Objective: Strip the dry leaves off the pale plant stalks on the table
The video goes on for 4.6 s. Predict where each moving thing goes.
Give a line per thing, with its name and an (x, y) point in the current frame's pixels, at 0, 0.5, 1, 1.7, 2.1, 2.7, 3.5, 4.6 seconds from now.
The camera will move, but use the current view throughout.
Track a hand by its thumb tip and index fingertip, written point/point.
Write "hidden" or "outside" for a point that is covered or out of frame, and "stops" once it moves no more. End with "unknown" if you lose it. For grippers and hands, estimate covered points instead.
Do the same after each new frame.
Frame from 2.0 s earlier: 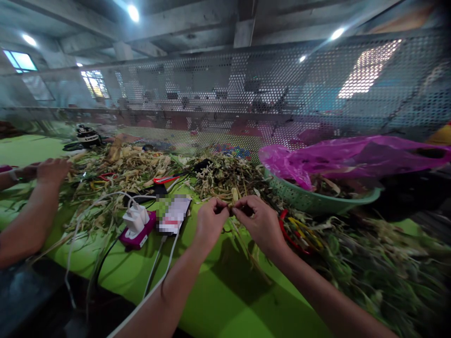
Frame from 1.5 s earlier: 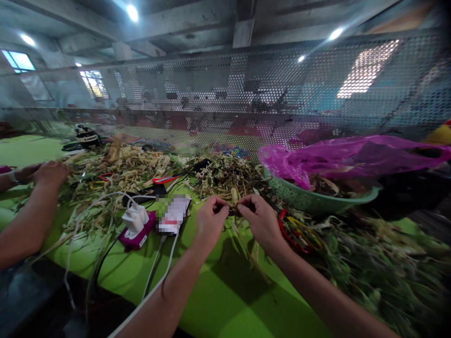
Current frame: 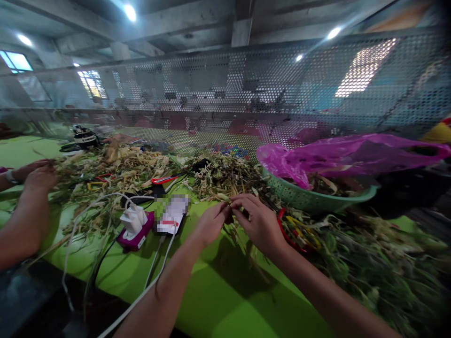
left hand: (230, 207)/(232, 216) (231, 204)/(233, 210) (231, 206)/(232, 214) (231, 205)/(230, 213) (229, 202)/(227, 215) (233, 206)/(234, 214) (242, 218)/(245, 221) (228, 207)/(231, 203)
right hand: (236, 209)/(231, 209) (240, 200)/(241, 202) (241, 202)/(241, 196) (243, 197)/(243, 198) (236, 204)/(239, 211) (240, 205)/(239, 211) (240, 204)/(237, 198) (240, 203)/(240, 201)

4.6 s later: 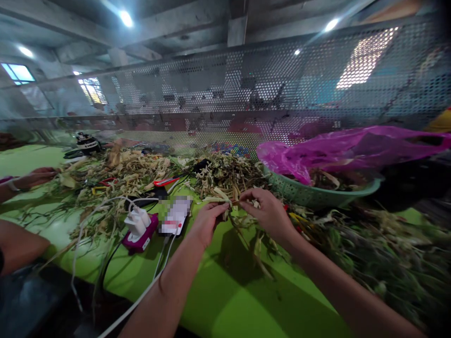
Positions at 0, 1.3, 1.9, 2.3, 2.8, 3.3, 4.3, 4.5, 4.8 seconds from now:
left hand: (230, 206)/(232, 203) (229, 201)/(230, 202) (228, 204)/(228, 200) (231, 203)/(231, 203) (237, 208)/(239, 205) (242, 214)/(243, 212) (234, 208)/(234, 202) (237, 211)/(240, 204) (236, 213)/(239, 203)
right hand: (241, 202)/(241, 200) (238, 207)/(238, 209) (236, 207)/(234, 206) (237, 205)/(240, 209) (236, 206)/(235, 208) (239, 202)/(240, 206) (231, 209)/(233, 209) (233, 206)/(234, 208) (237, 202)/(239, 206)

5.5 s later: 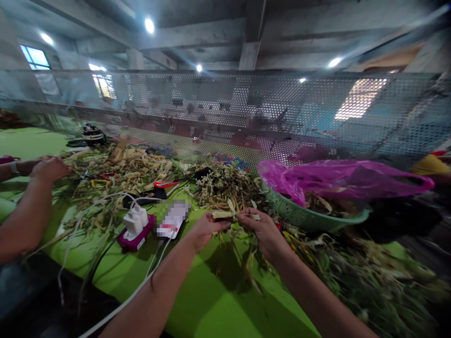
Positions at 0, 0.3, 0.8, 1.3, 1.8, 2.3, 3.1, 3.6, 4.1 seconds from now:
left hand: (236, 224)/(237, 215) (232, 218)/(236, 212) (232, 213)/(231, 216) unknown
right hand: (238, 214)/(241, 217) (241, 213)/(242, 216) (235, 217)/(237, 218) (236, 217)/(235, 213) (242, 212)/(241, 218) (238, 216)/(238, 223) (233, 219)/(237, 229) (235, 217)/(235, 222) (238, 215)/(238, 217)

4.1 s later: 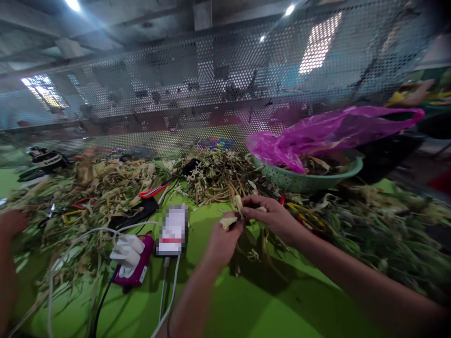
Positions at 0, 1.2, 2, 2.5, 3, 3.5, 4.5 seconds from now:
left hand: (247, 219)/(248, 222) (243, 224)/(241, 226) (236, 212)/(236, 214) (239, 213)/(241, 215) (236, 209)/(235, 216) (230, 208)/(228, 210) (242, 220)/(243, 223)
right hand: (241, 209)/(242, 209) (239, 224)/(235, 225) (243, 220)/(233, 217) (243, 211)/(242, 210) (242, 215)/(242, 210) (240, 215)/(239, 207) (239, 211)/(242, 210)

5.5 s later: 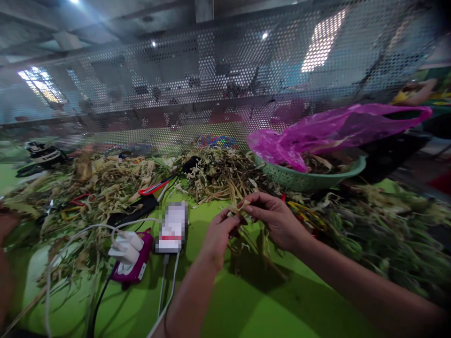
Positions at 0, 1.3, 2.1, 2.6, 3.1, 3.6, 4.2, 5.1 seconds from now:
pale plant stalk with dry leaves: (239, 211) (237, 218) (236, 220) (239, 215) (240, 213) (238, 213) stops
left hand: (243, 215)/(244, 214) (246, 219)/(235, 219) (248, 223)/(236, 222) (238, 217)/(241, 216) (241, 213)/(239, 216) (238, 212)/(239, 215) (241, 211)/(240, 214) (236, 211)/(237, 212)
right hand: (244, 208)/(244, 204) (243, 216)/(241, 219) (244, 219)/(240, 221) (248, 212)/(245, 213) (250, 212)/(246, 213) (249, 212)/(245, 210) (248, 213)/(244, 213) (241, 214)/(240, 212)

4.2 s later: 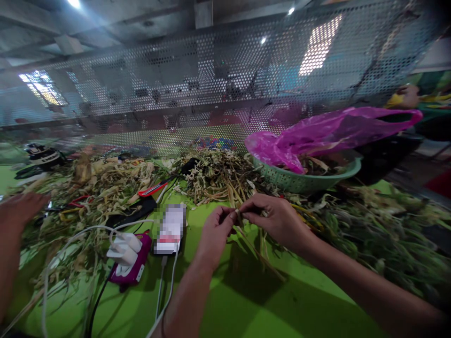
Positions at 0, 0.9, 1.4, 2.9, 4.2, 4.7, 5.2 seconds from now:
left hand: (238, 212)/(237, 215) (234, 212)/(235, 213) (231, 211)/(231, 208) (232, 213)/(230, 212) (235, 214)/(241, 211) (232, 213)/(237, 203) (231, 209)/(231, 218)
right hand: (246, 213)/(241, 214) (239, 215)/(237, 213) (238, 215)/(236, 212) (234, 215)/(237, 208) (246, 197)/(253, 207) (236, 212)/(242, 220) (238, 216)/(244, 224)

